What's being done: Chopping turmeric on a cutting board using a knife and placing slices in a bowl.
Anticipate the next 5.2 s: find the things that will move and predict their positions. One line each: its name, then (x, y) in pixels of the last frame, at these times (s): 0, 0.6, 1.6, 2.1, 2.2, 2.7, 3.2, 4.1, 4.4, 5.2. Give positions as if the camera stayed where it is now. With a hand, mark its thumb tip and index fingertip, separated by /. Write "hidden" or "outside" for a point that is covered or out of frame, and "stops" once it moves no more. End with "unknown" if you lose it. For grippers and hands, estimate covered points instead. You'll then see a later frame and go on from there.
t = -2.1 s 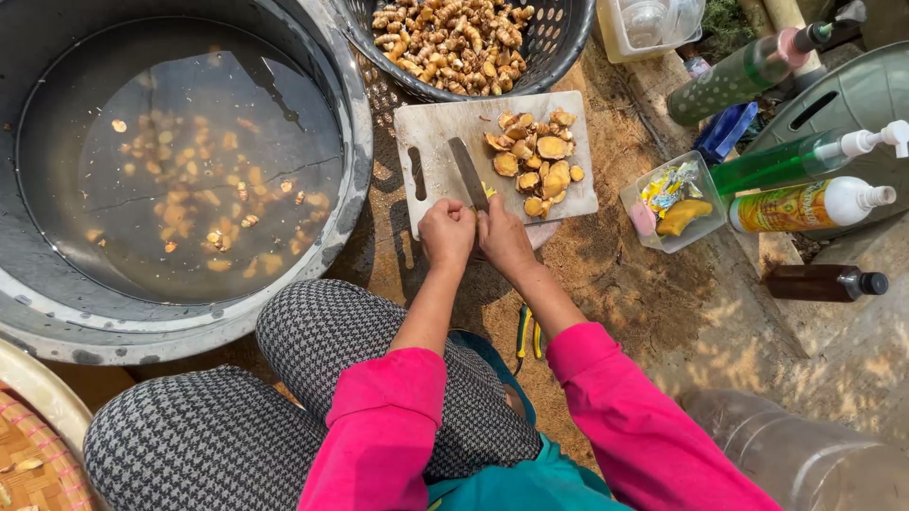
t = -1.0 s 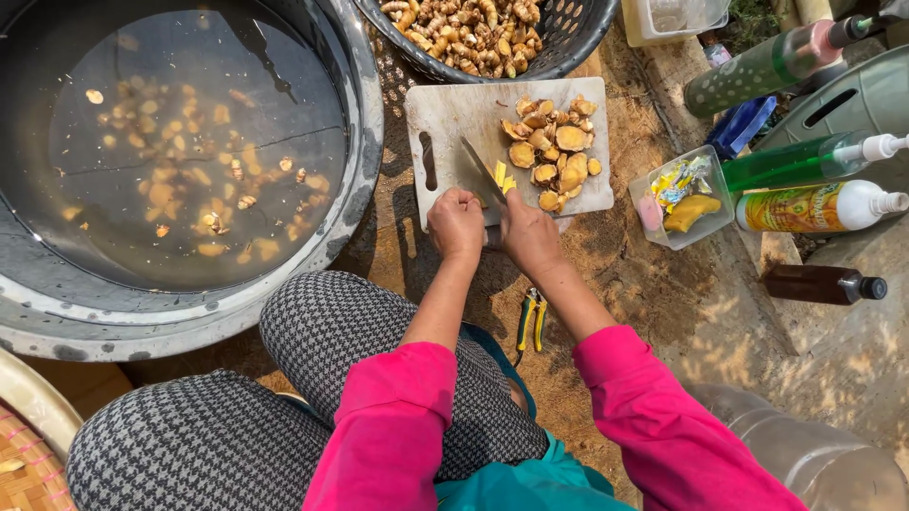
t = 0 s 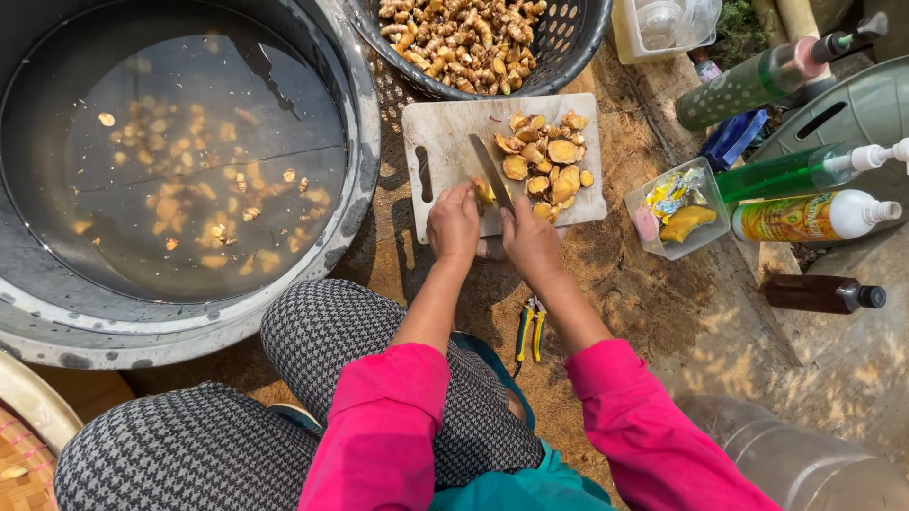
cleaver knife with wooden handle: (504, 199) (510, 231) (480, 193) (515, 210) (539, 219) (545, 260) (490, 229) (266, 415) outside (649, 254)
turmeric piece cut into strips: (483, 192) (493, 177) (499, 181) (482, 197) (494, 184) (495, 178) (475, 171) (110, 366) outside hidden
left hand: (469, 196)/(472, 186) (466, 194)/(457, 200) (463, 207)/(460, 212) (460, 198)/(461, 189) (482, 222)/(479, 218) (485, 206)/(480, 200) (459, 188)/(464, 159) (141, 388)/(95, 351) outside (341, 379)/(344, 350)
right hand: (504, 211)/(516, 211) (512, 241)/(520, 240) (485, 209)/(490, 201) (516, 218)/(522, 214) (540, 225)/(541, 223) (548, 257)/(548, 257) (490, 225)/(488, 227) (256, 423)/(258, 404) outside (662, 261)/(663, 236)

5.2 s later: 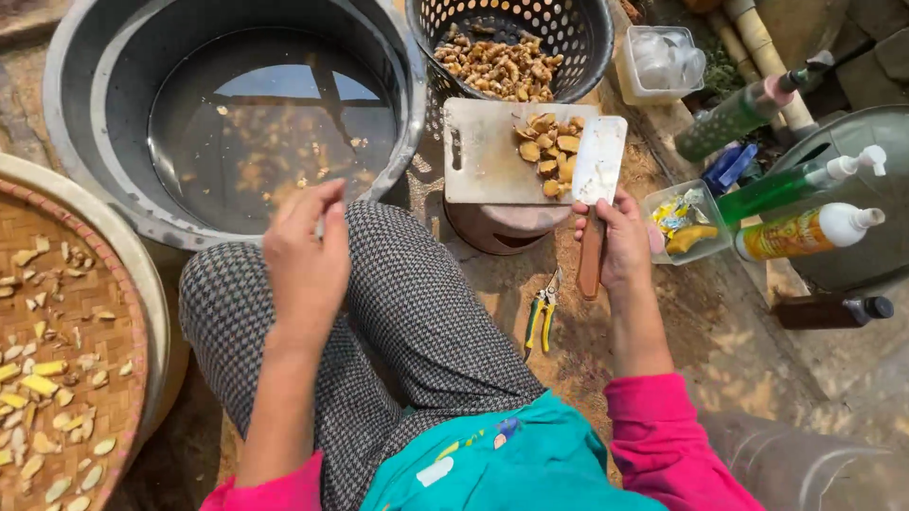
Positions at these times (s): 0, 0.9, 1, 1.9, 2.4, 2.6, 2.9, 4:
cleaver knife with wooden handle: (594, 199) (610, 215) (606, 218) (568, 212) (498, 201) (494, 199) (488, 193) (481, 191)
turmeric piece cut into strips: hidden (523, 129) (520, 133) (485, 169) (489, 180) stops
left hand: (335, 206)/(337, 184) (520, 150)/(525, 122) (515, 147)/(523, 129) (478, 174)/(481, 154) (473, 187)/(475, 178) (468, 192)/(473, 185) (465, 194)/(468, 190) (461, 196)/(465, 195)
right hand: (602, 200)/(604, 185) (613, 217)/(616, 210) (607, 220)/(611, 213) (566, 218)/(569, 207) (509, 222)/(512, 213) (505, 220)/(505, 213) (498, 213)/(499, 207) (489, 205)/(494, 202)

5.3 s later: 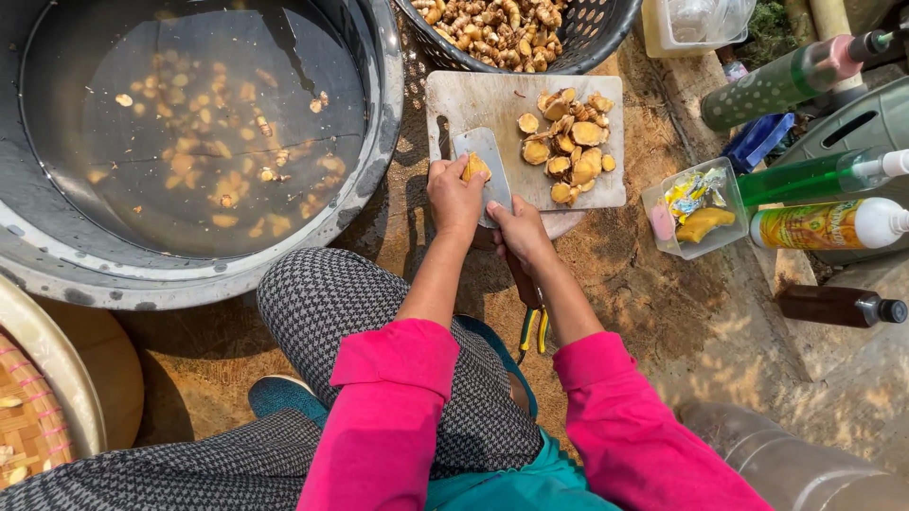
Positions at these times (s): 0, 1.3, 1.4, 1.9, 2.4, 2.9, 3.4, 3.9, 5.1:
cleaver knife with wooden handle: (497, 213) (603, 213) (602, 218) (621, 221) (551, 209) (507, 199) (510, 158) (501, 184) (502, 197)
small turmeric piece: hidden hidden hidden hidden (495, 165) (492, 162) (489, 168) (501, 166) (468, 144)
left hand: (482, 175)/(465, 156) (47, 200)/(32, 171) (294, 136)/(294, 109) (544, 121)/(546, 112) (484, 166)/(484, 151) (478, 167)/(479, 164) (481, 169)/(479, 163) (481, 169)/(481, 168) (474, 152)/(457, 141)
right hand: (489, 204)/(489, 210) (600, 211)/(599, 215) (601, 216)/(601, 220) (617, 220)/(614, 224) (553, 212)/(551, 223) (514, 218)/(523, 218) (506, 175)/(517, 178) (502, 198)/(512, 199) (502, 186)/(498, 195)

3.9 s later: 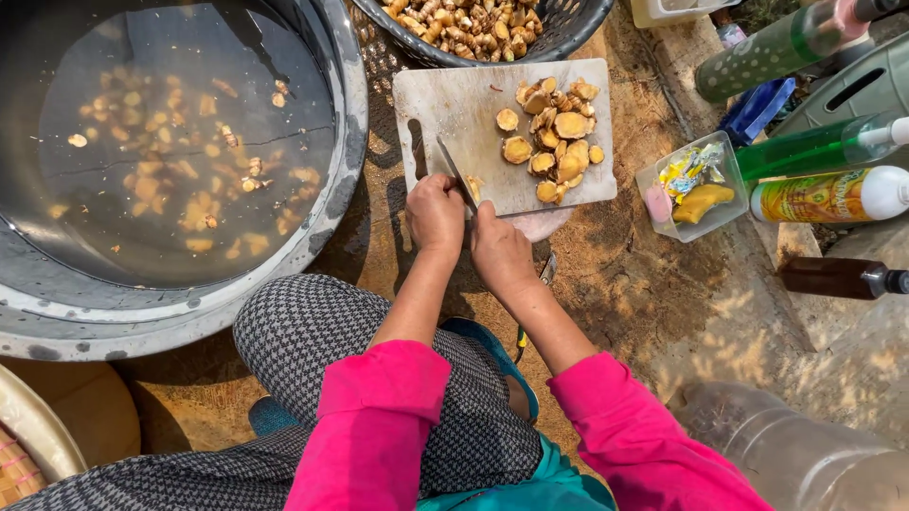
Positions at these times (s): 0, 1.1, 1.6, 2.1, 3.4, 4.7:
cleaver knife with wooden handle: (473, 206) (473, 221) (548, 205) (533, 226) (501, 208) (494, 200)
small turmeric piece: (472, 186) (434, 168) hidden hidden hidden hidden
round turmeric piece: (517, 149) (517, 149) (517, 149) (480, 174) (476, 182) (493, 177)
left hand: (452, 192)/(451, 190) (441, 177)/(423, 166) unknown
right hand: (474, 221)/(485, 220) (472, 211)/(470, 220) (550, 216)/(558, 209) (533, 236)/(541, 232) (519, 234)/(521, 227) (508, 227)/(509, 217)

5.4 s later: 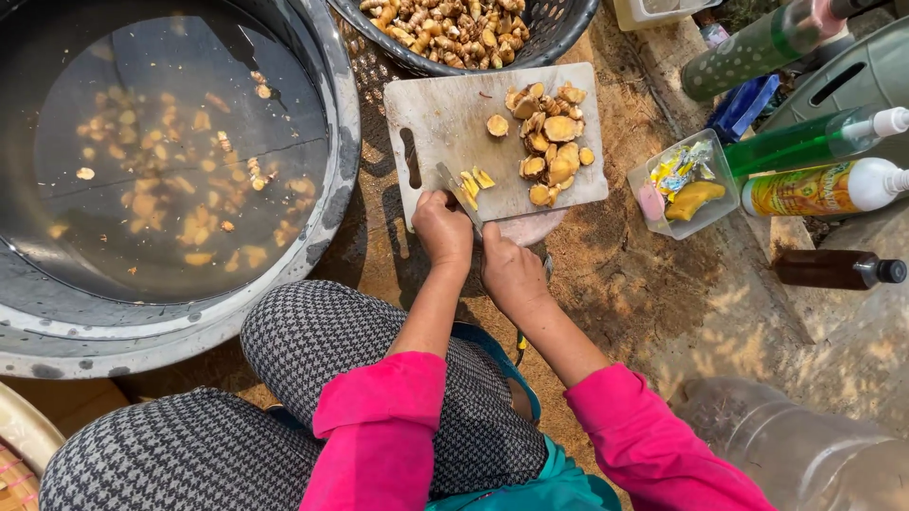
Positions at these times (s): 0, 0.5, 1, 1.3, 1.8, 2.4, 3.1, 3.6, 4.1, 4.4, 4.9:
cleaver knife with wooden handle: (476, 223) (484, 186) (470, 215) (460, 189) (472, 215) (475, 210) (471, 185) (515, 210) (478, 224) (225, 301) (94, 503)
round turmeric piece: (472, 186) (466, 199) (471, 187) (474, 178) (475, 177) (479, 180) (473, 178) (469, 178) (449, 168) (121, 198) outside
left hand: (452, 204)/(453, 196) (460, 204)/(458, 199) (452, 205)/(454, 202) (454, 205)/(455, 200) (451, 203)/(453, 197) (453, 202)/(452, 199) (447, 200)/(448, 196) (451, 195)/(443, 168) (448, 191)/(431, 158) (126, 258)/(53, 232) outside
right hand: (491, 247)/(493, 238) (480, 197)/(490, 190) (477, 233)/(485, 223) (468, 206)/(477, 198) (478, 233)/(487, 227) (476, 220)/(487, 211) (472, 191)/(481, 181) (518, 208)/(526, 206) (472, 215)/(476, 220) (212, 316)/(219, 301) outside/(94, 484)

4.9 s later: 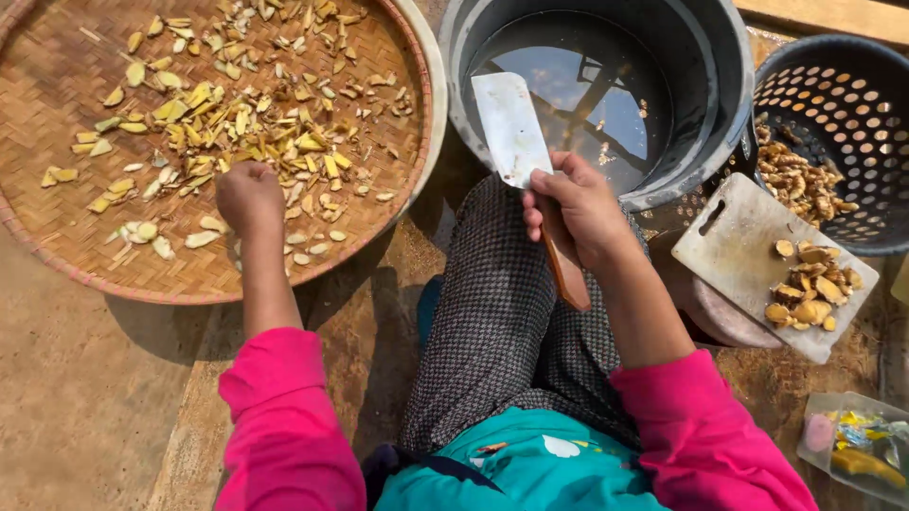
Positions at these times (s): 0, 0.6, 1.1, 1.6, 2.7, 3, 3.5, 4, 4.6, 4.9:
cleaver knife with wooden handle: (528, 177) (791, 390) (786, 457) (750, 372) (736, 278) (732, 296) (731, 289) (731, 305) stops
small round turmeric piece: (784, 248) (784, 248) (734, 268) (690, 285) (708, 277) (725, 292) (729, 298) (732, 303) stops
left hand: (269, 171)/(268, 169) (775, 241)/(784, 231) (756, 282)/(754, 276) (695, 283)/(692, 276) (707, 277)/(707, 275) (710, 282)/(712, 280) (713, 291)/(713, 290) stops
right hand: (531, 178)/(529, 172) (791, 388)/(801, 391) (788, 457)/(794, 460) (744, 370)/(747, 375) (730, 288)/(741, 293) (726, 310)/(732, 315) (729, 300)/(740, 303) (725, 319)/(732, 322) (737, 312)/(746, 316) (734, 313)/(746, 312)

